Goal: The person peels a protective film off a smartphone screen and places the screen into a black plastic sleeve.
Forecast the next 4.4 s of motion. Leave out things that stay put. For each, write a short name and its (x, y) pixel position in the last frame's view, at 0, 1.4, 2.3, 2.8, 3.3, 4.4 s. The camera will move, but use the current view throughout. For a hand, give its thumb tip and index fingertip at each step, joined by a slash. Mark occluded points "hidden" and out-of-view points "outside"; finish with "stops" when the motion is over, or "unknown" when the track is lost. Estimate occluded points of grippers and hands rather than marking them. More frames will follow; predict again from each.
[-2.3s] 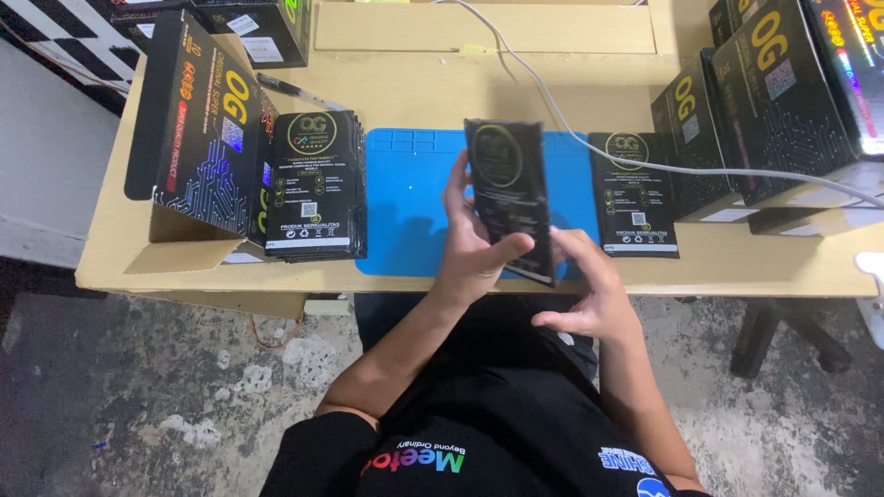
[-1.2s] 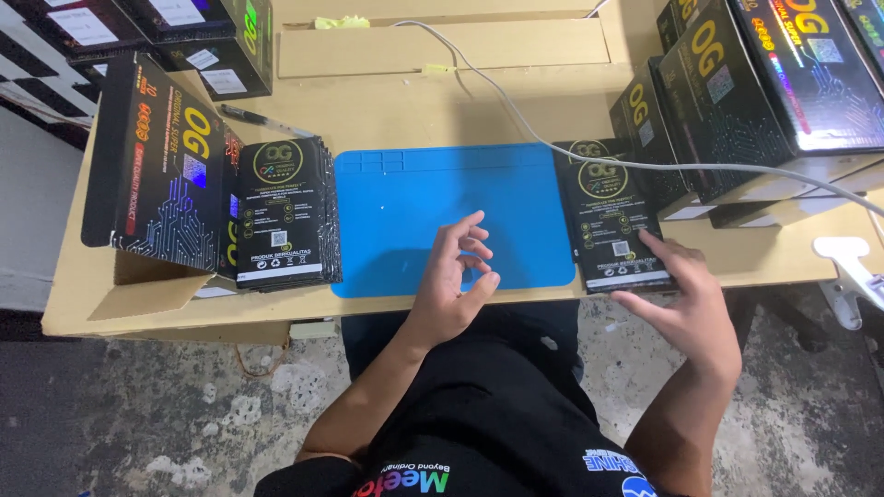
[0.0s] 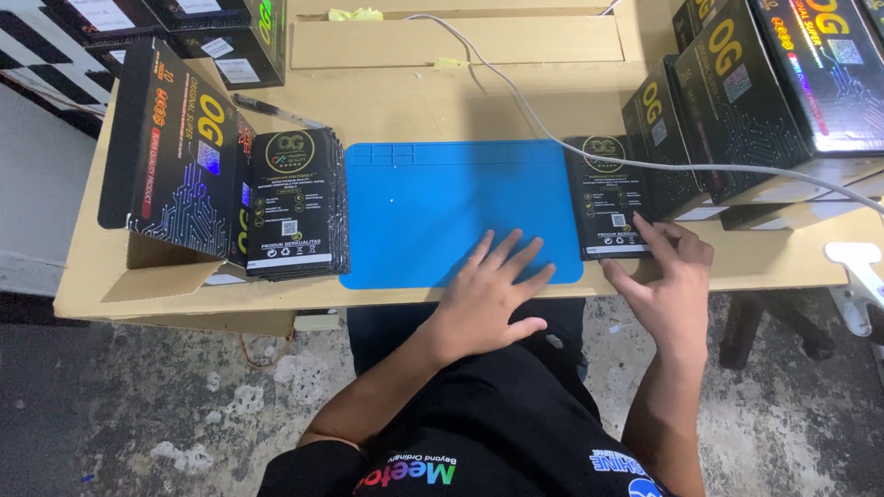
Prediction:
black plastic sleeve with gold logo: (291, 196) (291, 196) (291, 196) (291, 196) (291, 196) (401, 235)
left hand: (546, 324)/(553, 271) (550, 323)/(550, 256) (538, 313)/(542, 273) (457, 315)/(462, 314) (332, 290)/(309, 253) (369, 297)/(384, 294)
right hand: (601, 260)/(637, 219) (599, 262)/(636, 219) (609, 269)/(651, 219) (593, 297)/(595, 286) (541, 286)/(531, 289) (527, 278)/(523, 267)

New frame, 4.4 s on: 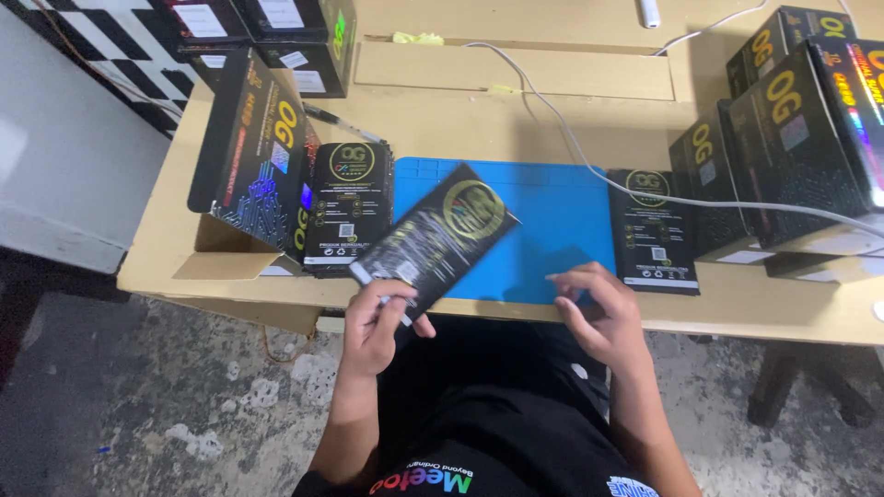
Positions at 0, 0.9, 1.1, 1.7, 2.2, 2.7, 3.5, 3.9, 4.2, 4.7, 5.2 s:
black plastic sleeve with gold logo: (435, 242) (510, 266) (514, 268) (522, 286) (499, 252) (485, 226) (510, 253) stops
black smartphone screen: hidden hidden hidden hidden (598, 267) (636, 231) (598, 243) (568, 271) (553, 268) (554, 260) (559, 262)
clear printed protective film: hidden hidden hidden hidden (598, 267) (636, 231) (598, 243) (568, 271) (553, 268) (554, 260) (559, 262)
left hand: (401, 297)/(415, 296) (461, 291)/(448, 223) (482, 307)/(453, 224) (476, 307)/(469, 244) (467, 280)/(423, 210) (466, 270)/(398, 199) (488, 282)/(490, 257) (493, 277)/(497, 246) (492, 283)/(497, 277) (497, 296)/(500, 266) (503, 308)/(507, 261)
right hand: (555, 294)/(551, 283) (586, 279)/(590, 274) (582, 286)/(587, 275) (555, 302)/(546, 290) (618, 278)/(609, 274) (670, 272)/(669, 265) (636, 273)/(627, 264) (612, 284)/(600, 278) (600, 276)/(594, 260) (631, 267)/(632, 254) (639, 268)/(641, 261)

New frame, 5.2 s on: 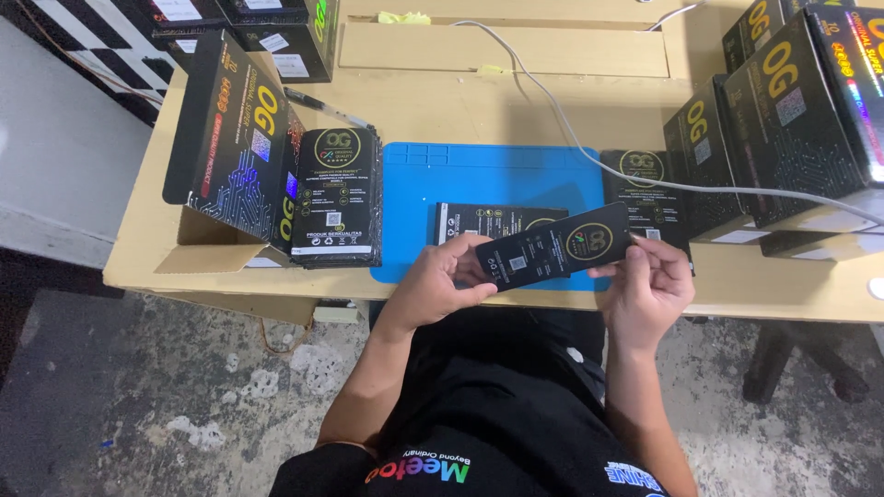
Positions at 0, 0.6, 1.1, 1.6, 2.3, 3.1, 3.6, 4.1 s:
black smartphone screen: (554, 247) (553, 246) (550, 244) (542, 232) (532, 224) (525, 223) stops
clear printed protective film: (554, 247) (553, 246) (548, 244) (542, 238) (531, 248) (523, 271) stops
left hand: (497, 294)/(501, 247) (497, 294)/(501, 248) (495, 292)/(499, 247) (485, 280)/(483, 234) (464, 256)/(459, 215) (450, 248)/(445, 222) stops
right hand: (636, 252)/(638, 246) (625, 254)/(625, 249) (612, 256)/(612, 253) (594, 265)/(595, 266) (594, 279)/(593, 285) (604, 272)/(598, 280) stops

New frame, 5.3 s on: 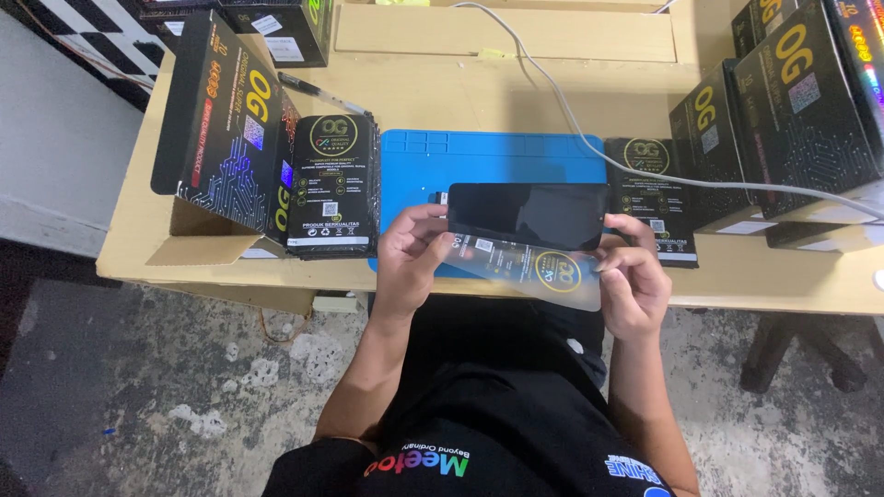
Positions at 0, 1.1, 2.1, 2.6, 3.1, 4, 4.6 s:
black smartphone screen: (526, 217) (529, 220) (530, 227) (531, 233) (533, 237) (537, 255) (538, 260)
clear printed protective film: (526, 265) (527, 249) (533, 227) (532, 234) (533, 238) (537, 254) (538, 259)
left hand: (455, 237)/(451, 213) (451, 240)/(447, 216) (452, 237)/(450, 212) (450, 241)/(449, 213) (455, 245)/(455, 213) (470, 260)/(485, 236) (458, 242)/(473, 240)
right hand: (607, 267)/(601, 271) (612, 263)/(607, 267) (615, 248)/(617, 248) (610, 258)/(610, 260) (610, 266)/(609, 266) (624, 263)/(621, 271) (630, 258)/(625, 266)

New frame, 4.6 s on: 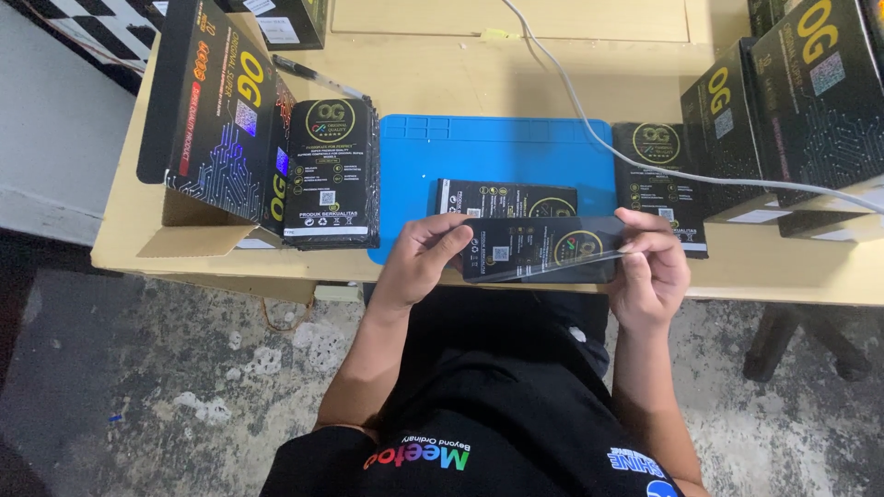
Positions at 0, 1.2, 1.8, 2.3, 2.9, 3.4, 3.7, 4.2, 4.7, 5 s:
black smartphone screen: (540, 250) (542, 249) (538, 248) (538, 251) (540, 249) (542, 250) (542, 246) (540, 243) (506, 169) (499, 158)
clear printed protective film: (540, 248) (543, 239) (540, 239) (541, 240) (544, 246) (549, 247) (548, 246) (543, 242) (506, 169) (499, 158)
left hand: (457, 232)/(474, 229) (458, 230)/(471, 227) (457, 225)/(470, 226) (455, 226)/(470, 229) (464, 232)/(481, 237) (464, 234)/(481, 236) (467, 230)/(484, 231) (461, 232)/(479, 231) (453, 218)/(458, 202) (458, 226)/(452, 205)
right hand: (635, 248)/(630, 255) (639, 244)/(641, 251) (634, 240)/(636, 247) (634, 243)/(636, 251) (639, 240)/(639, 248) (644, 248)/(639, 260) (643, 249)/(638, 261) (638, 248)/(633, 256) (632, 239)/(627, 249) (607, 240)/(603, 246)

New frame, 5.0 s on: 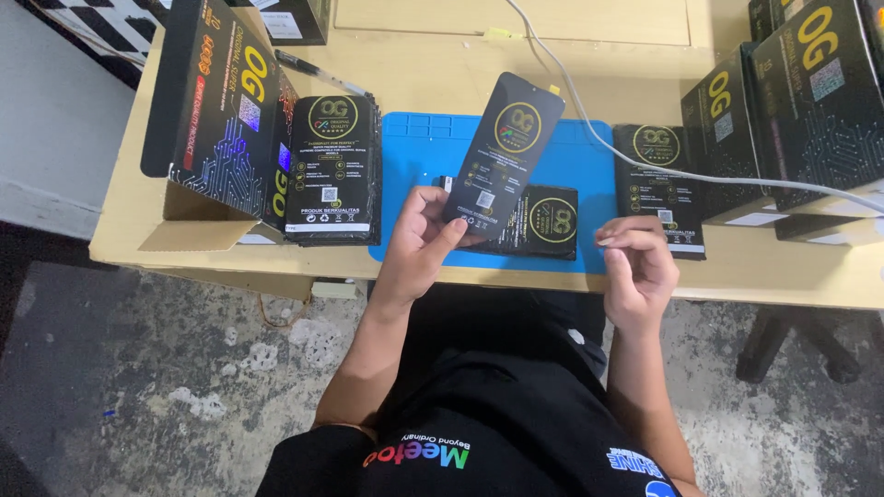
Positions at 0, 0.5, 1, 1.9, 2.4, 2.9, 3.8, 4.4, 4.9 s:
black smartphone screen: (504, 157) (517, 173) (522, 181) (533, 193) (530, 192) (513, 180) (512, 178) (506, 173) (531, 211)
clear printed protective film: (504, 157) (517, 173) (522, 181) (533, 193) (530, 192) (513, 180) (512, 178) (506, 173) (531, 211)
left hand: (463, 225)/(456, 204) (470, 232)/(460, 212) (470, 237)/(462, 219) (474, 243)/(467, 223) (477, 246)/(470, 223) (476, 249)/(461, 223) (477, 244)/(462, 225) (473, 244)/(457, 223) (481, 265)/(470, 239)
right hand: (611, 241)/(606, 247) (563, 253)/(575, 197) (550, 253)/(570, 182) (558, 255)/(588, 180) (578, 239)/(624, 173) (528, 217)/(523, 189) (551, 179)/(510, 167) (528, 211)/(510, 194) (577, 195)/(578, 163)

